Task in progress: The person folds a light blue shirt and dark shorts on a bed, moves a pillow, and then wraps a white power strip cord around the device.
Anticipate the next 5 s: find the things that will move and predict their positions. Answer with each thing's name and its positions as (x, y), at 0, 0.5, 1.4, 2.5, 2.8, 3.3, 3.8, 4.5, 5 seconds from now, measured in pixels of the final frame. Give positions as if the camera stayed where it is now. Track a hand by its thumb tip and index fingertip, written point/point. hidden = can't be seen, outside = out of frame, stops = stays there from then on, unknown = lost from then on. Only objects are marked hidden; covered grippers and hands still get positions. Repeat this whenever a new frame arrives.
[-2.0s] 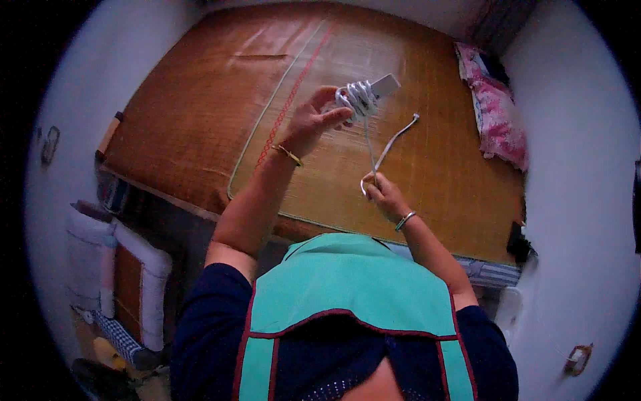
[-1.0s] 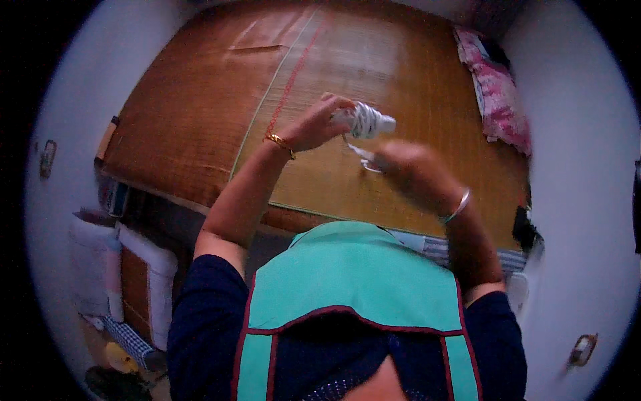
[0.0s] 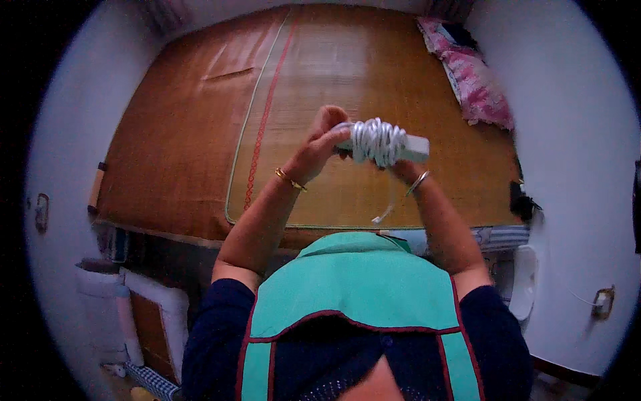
white power strip with cord: (381, 143) (399, 184) (502, 140) (502, 137) hidden hidden hidden hidden hidden
flat black rectangular case: (515, 196) (515, 196) (515, 196) (515, 196) (515, 196) (515, 196) (515, 196) (502, 174) (507, 156)
bundled black cable: hidden hidden (517, 167) (517, 167) (517, 167) (517, 167) (517, 167) (517, 167) (520, 154)
left hand: (348, 128)/(349, 119) (384, 149)/(392, 147) (494, 125)/(494, 125) (496, 108)/(498, 110) (481, 152)/(484, 144) (488, 182)/(491, 175) (501, 199)/(501, 194) (496, 179)/(495, 181) (499, 157)/(498, 156)
right hand: (371, 150)/(367, 152) (427, 150)/(421, 147) (507, 150)/(501, 150) (503, 142)/(503, 143) (501, 139)/(502, 138) (497, 197)/(501, 195) (510, 215)/(518, 215) (508, 183)/(513, 182) (517, 162)/(520, 159)

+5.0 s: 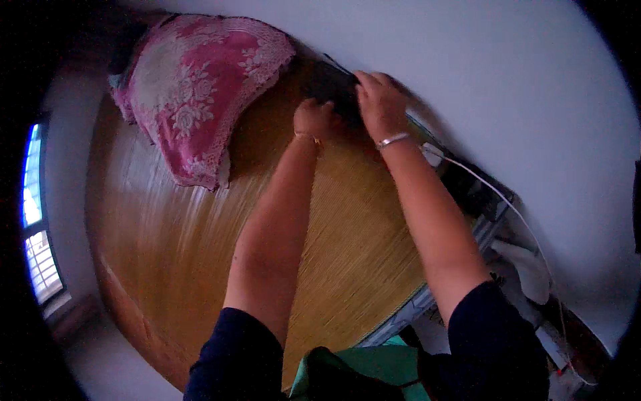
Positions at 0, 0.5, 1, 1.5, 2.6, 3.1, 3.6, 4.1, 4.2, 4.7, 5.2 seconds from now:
black boxy device: (473, 192) (473, 192) (459, 173) (397, 111) (376, 110) (376, 110) hidden hidden hidden hidden hidden
small white case: (432, 154) (432, 154) (416, 138) (357, 131) (408, 139) (408, 139) hidden hidden hidden hidden hidden
left hand: (327, 109)/(324, 106) (417, 176)/(420, 159) (412, 148)/(410, 126) (363, 137)/(350, 120) (378, 211)/(375, 198) (316, 336)/(306, 326) outside outside outside unknown
right hand: (362, 88)/(361, 73) (438, 213)/(445, 200) (450, 195)/(479, 178) (391, 139)/(419, 115) (390, 199)/(388, 189) (347, 325)/(337, 315) outside outside outside unknown

